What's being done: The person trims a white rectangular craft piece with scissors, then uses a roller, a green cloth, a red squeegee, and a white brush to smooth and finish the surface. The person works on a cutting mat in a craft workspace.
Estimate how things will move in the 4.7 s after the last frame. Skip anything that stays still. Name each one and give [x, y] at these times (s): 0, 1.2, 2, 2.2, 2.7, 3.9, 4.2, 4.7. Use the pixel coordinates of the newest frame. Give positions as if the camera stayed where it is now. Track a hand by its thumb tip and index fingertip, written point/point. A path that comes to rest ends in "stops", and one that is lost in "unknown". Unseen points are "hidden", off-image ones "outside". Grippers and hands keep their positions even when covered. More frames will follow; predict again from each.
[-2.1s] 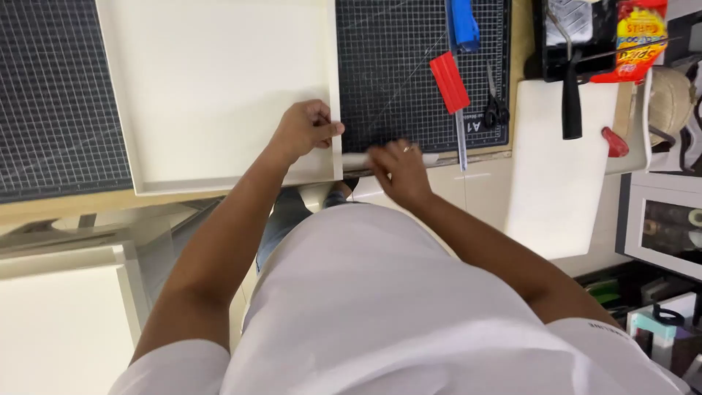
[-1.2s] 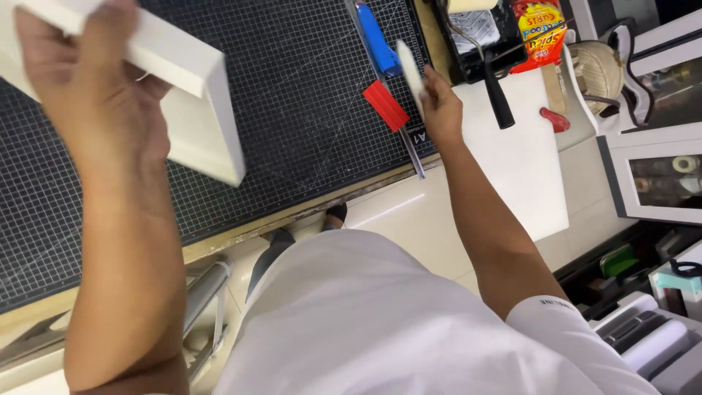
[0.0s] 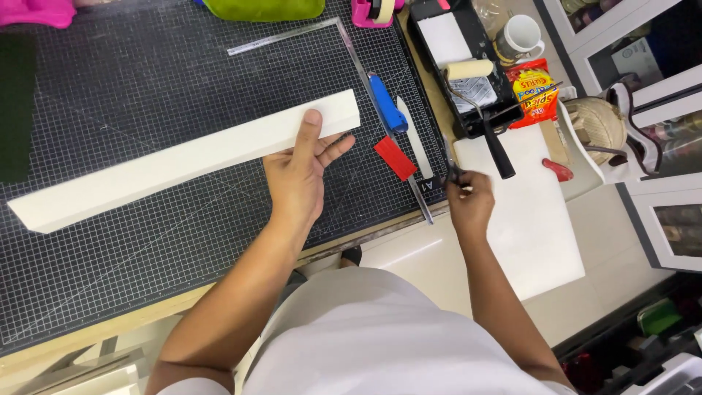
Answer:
white rectangular box lid: [192, 159] [201, 163] [201, 163] [201, 163] [192, 125] [242, 123] [236, 119] [217, 95]
black-handled scissors: [452, 170] [375, 187] [376, 185] [376, 186] [386, 122] [356, 45] [347, 42] [409, 64]
left hand: [315, 111]/[321, 115] [325, 120]/[331, 119] [326, 124]/[334, 120] [325, 124]/[333, 123] [326, 106]/[326, 105] [291, 24]/[293, 19] [260, 19]/outside [80, 74]/[28, 30]
right hand: [450, 184]/[460, 182] [369, 202]/[367, 212] [374, 204]/[369, 219] [371, 207]/[370, 219] [354, 139]/[398, 106] [292, 70]/[354, 44] [289, 66]/[348, 34] [356, 71]/[401, 44]

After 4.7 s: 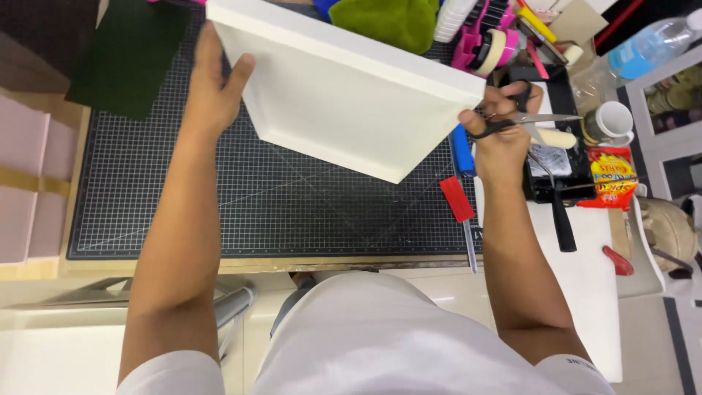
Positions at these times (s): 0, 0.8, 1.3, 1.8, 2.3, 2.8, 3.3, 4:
white rectangular box lid: [342, 99] [290, 225] [298, 253] [293, 223] [412, 121] [401, 121] [405, 126] [404, 129]
black-handled scissors: [516, 117] [428, 105] [384, 157] [440, 148] [581, 82] [416, 188] [339, 195] [339, 196]
left hand: [249, 55]/[225, 13] [373, 114]/[355, 12] [384, 123]/[383, 65] [385, 110]/[392, 10] [320, 132]/[309, 80] [313, 131]/[313, 101] [316, 141]/[316, 110] [316, 147]/[316, 116]
right hand: [463, 111]/[512, 99] [404, 116]/[417, 111] [361, 167]/[376, 165] [424, 150]/[435, 140] [549, 91]/[577, 93] [393, 201]/[391, 199] [327, 221]/[331, 231] [326, 223]/[332, 237]

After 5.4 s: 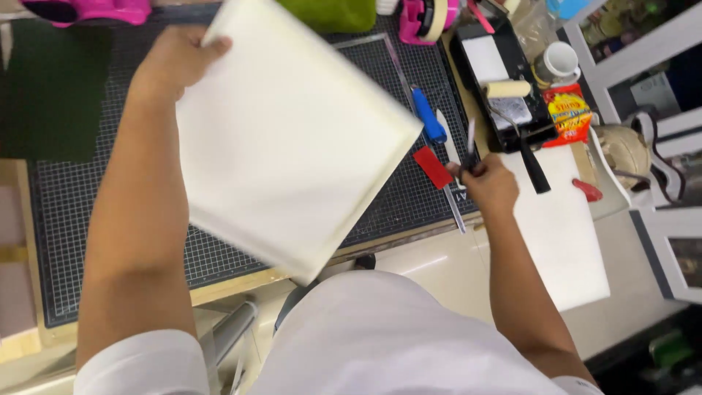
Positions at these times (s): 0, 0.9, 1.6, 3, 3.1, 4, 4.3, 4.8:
white rectangular box lid: [285, 143] [283, 165] [290, 161] stops
black-handled scissors: [472, 154] [461, 161] stops
small paint roller with black handle: [518, 132] [518, 132] [520, 126] [385, 174] [378, 160] [362, 117] [369, 133] [372, 148]
left hand: [228, 39]/[223, 55] [372, 150]/[354, 115] [378, 144]/[363, 112] [341, 81]/[335, 53] [339, 68]/[341, 56] [322, 21]/[335, 54] stops
right hand: [450, 165]/[478, 177] [461, 178]/[464, 173] [526, 158]/[534, 137] [415, 214]/[409, 189] [401, 202]/[398, 175] [380, 153]/[377, 127] [392, 173]/[386, 146] [394, 188]/[389, 160]

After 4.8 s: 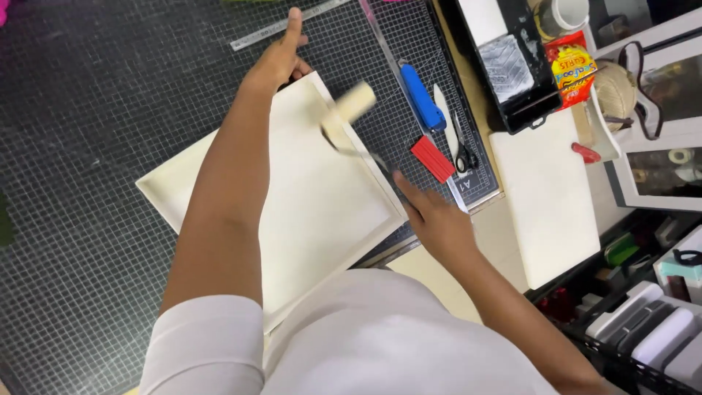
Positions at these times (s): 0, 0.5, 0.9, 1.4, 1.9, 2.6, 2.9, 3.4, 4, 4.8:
small paint roller with black handle: [373, 158] [409, 213] [427, 234] [438, 240] [448, 237] [473, 258] [458, 251] [558, 178] [532, 104] [530, 107]
left hand: [294, 14]/[309, 38] [385, 98]/[379, 72] [389, 100]/[382, 73] [417, 133]/[411, 109] [425, 147]/[418, 120] [428, 156]/[421, 128] [431, 157]/[423, 129] [467, 253]/[471, 227] outside [264, 1]/outside
right hand: [407, 207]/[398, 176] [449, 261]/[441, 234] [464, 286]/[459, 257] [473, 292]/[469, 262] [481, 286]/[477, 260] [506, 310]/[503, 282] [494, 300]/[488, 274] [568, 234]/[579, 209] [540, 150]/[548, 121] [359, 6]/outside

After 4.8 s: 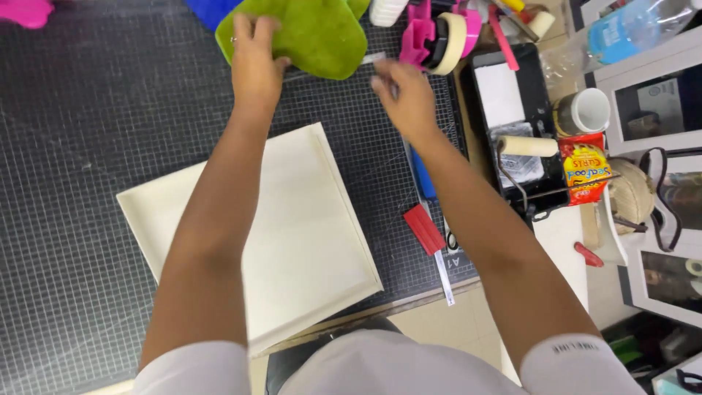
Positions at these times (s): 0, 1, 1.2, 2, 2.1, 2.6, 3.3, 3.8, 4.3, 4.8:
white rectangular box lid: [261, 236] [169, 247] [130, 267] [189, 316] [192, 318] [193, 332] [218, 224] stops
lime green cloth: [302, 35] [364, 85] [385, 103] outside outside [328, 198] hidden hidden hidden hidden
red squeegee: [424, 229] [424, 229] [424, 229] [424, 229] [424, 229] [424, 229] [417, 234] [409, 209] [335, 162] [314, 237]
left hand: [284, 58]/[269, 28] [248, 317]/[262, 300] [191, 346]/[201, 329] outside outside outside [264, 322]/[279, 288] [338, 258]/[307, 216] [325, 251]/[297, 215] [321, 287]/[296, 252]

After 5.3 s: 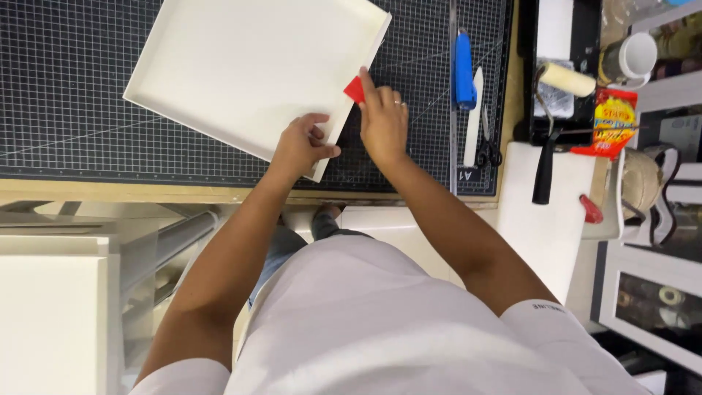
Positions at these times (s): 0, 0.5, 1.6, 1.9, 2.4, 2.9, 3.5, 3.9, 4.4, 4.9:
white rectangular box lid: [258, 60] [253, 64] [234, 50] [232, 54] [233, 55] [239, 60] [235, 59] [232, 60] [223, 57] [223, 61]
red squeegee: [356, 90] [319, 166] [433, 144] [436, 159] stops
left hand: [337, 154]/[326, 123] [333, 122]/[328, 110] [230, 145]/[253, 111] [310, 133]/[308, 131] [327, 129]/[320, 127] [328, 129]/[321, 129] [283, 132]/[267, 145] [255, 137]/[241, 152] [213, 145]/[195, 157] [191, 143]/[182, 150]
right hand: [358, 110]/[356, 79] [331, 175]/[324, 150] [426, 146]/[440, 127] [375, 106]/[372, 96] [347, 125]/[338, 127] [346, 123]/[338, 121] [305, 131]/[307, 132] [278, 136]/[282, 141] [243, 144]/[246, 144] [208, 146]/[217, 155]

